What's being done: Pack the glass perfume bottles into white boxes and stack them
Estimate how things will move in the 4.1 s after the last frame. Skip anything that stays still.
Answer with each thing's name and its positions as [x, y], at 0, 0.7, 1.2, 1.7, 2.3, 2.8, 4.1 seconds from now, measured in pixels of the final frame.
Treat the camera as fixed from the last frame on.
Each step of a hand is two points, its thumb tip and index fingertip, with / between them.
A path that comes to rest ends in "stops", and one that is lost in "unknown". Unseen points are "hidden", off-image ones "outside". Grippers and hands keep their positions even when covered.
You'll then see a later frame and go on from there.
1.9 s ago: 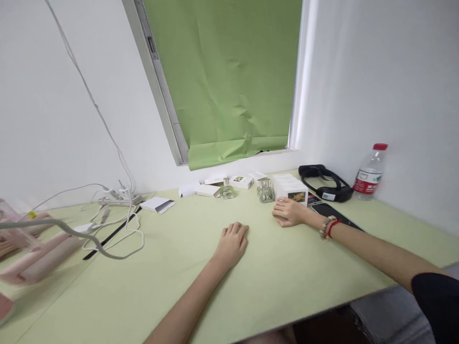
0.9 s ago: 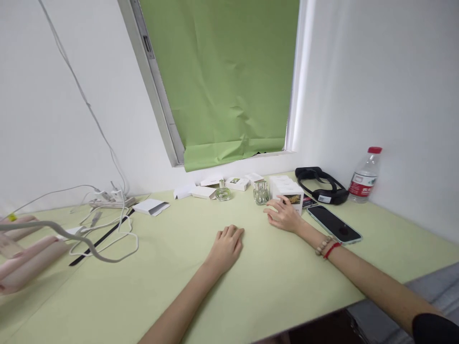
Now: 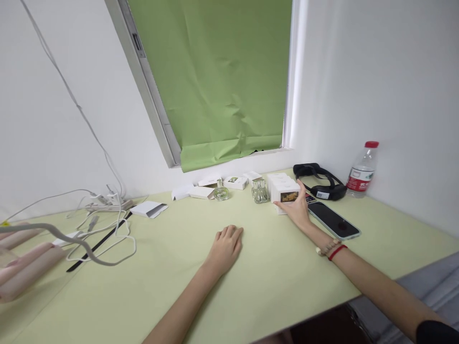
right hand: [276, 200]/[298, 180] [276, 200]/[287, 182] [274, 201]/[280, 186] [276, 199]/[279, 185] [271, 187]/[277, 180] [273, 187]/[276, 182] [290, 186]/[289, 186]

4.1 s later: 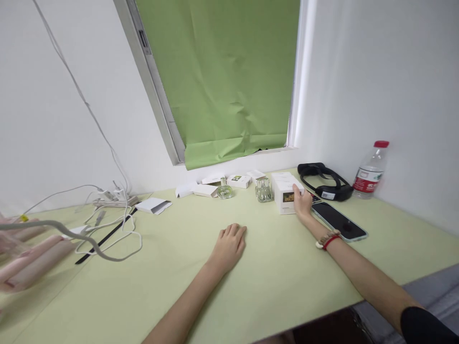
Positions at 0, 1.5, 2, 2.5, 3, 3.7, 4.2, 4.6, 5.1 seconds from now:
left hand: [242, 237]/[247, 230] [241, 237]/[247, 229] [242, 236]/[247, 229] [242, 236]/[247, 229] [242, 237]/[247, 230] [241, 238]/[247, 231] [241, 239]/[246, 233] [236, 235]/[239, 226] [218, 213]/[218, 209]
right hand: [295, 185]/[293, 185] [292, 185]/[291, 182] [278, 192]/[299, 175] [280, 194]/[297, 176] [279, 194]/[296, 176] [279, 195]/[295, 179] [277, 197]/[297, 179] [259, 215]/[257, 200] [248, 237]/[245, 218]

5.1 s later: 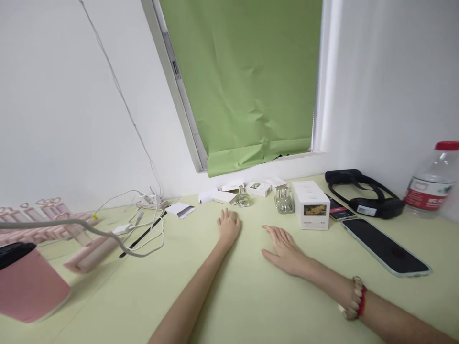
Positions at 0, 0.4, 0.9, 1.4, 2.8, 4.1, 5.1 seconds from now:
plain white cardboard box insert: [224, 197] [226, 196] [220, 203] [224, 210] [226, 209] [223, 217] [242, 238]
slim white box with a green picture: [258, 188] [258, 188] [258, 188] [258, 188] [255, 188] [254, 214] [264, 224]
left hand: [237, 220]/[237, 215] [234, 209]/[231, 204] [224, 206]/[215, 197] [220, 215]/[217, 209] [220, 216]/[224, 217] [218, 215]/[213, 215] [227, 226]/[227, 224]
right hand: [266, 250]/[263, 228] [266, 250]/[263, 228] [268, 244]/[264, 227] [267, 235]/[263, 227] [255, 204]/[259, 191] [250, 222]/[249, 216] [254, 246]/[252, 216]

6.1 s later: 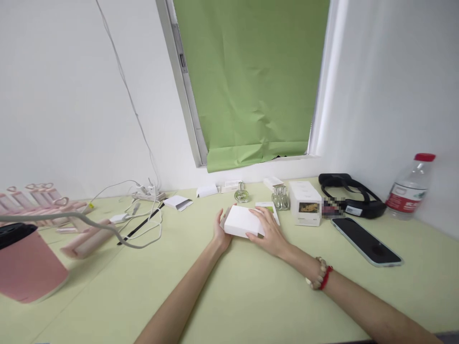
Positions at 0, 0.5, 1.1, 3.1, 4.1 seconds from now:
plain white cardboard box insert: [242, 222] [244, 214] [257, 217] [274, 210] [273, 209]
slim white box with a green picture: [267, 208] [267, 208] [267, 208] [258, 225] [265, 229]
left hand: [224, 209]/[235, 205] [247, 212]/[256, 210] [264, 231]/[260, 215] [245, 217]/[240, 211] [251, 215]/[253, 218]
right hand: [249, 233]/[251, 210] [250, 231]/[253, 206] [250, 235]/[267, 199] [275, 205]/[265, 208] [273, 203]/[263, 209]

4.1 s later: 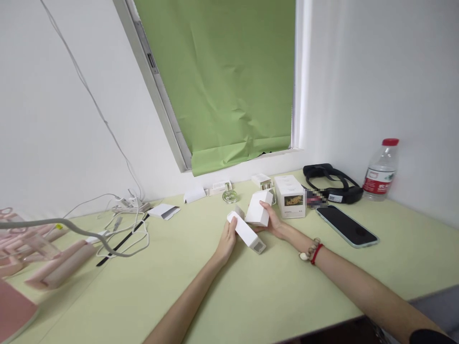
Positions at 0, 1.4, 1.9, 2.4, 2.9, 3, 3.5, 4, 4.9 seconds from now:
plain white cardboard box insert: [259, 208] [260, 211] [259, 209] [261, 206] [262, 204] [262, 204] [264, 204] [265, 205] [241, 204]
slim white box with a green picture: [246, 232] [231, 219] [235, 220] [236, 219] [237, 220] [237, 219] [239, 222] stops
left hand: [237, 217]/[241, 219] [233, 221]/[224, 210] [237, 227]/[241, 217] [239, 230]/[244, 220] [241, 230]/[246, 221] [242, 230]/[246, 221] [243, 232]/[248, 221] [246, 235]/[249, 223] [243, 229]/[230, 219]
right hand: [258, 202]/[250, 209] [264, 200]/[256, 204] [267, 196]/[253, 204] [257, 203]/[254, 204] [253, 206]/[257, 206] [253, 206]/[257, 206] [256, 204]/[258, 204] [254, 207]/[257, 210] [246, 224]/[252, 204]

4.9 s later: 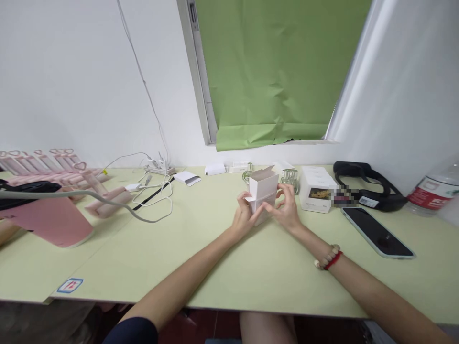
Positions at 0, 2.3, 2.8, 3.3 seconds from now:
slim white box with a green picture: [261, 200] [253, 209] [249, 203] hidden
right hand: [265, 202]/[274, 186] [252, 228]/[253, 193] [249, 229]/[257, 188] [255, 216]/[255, 192]

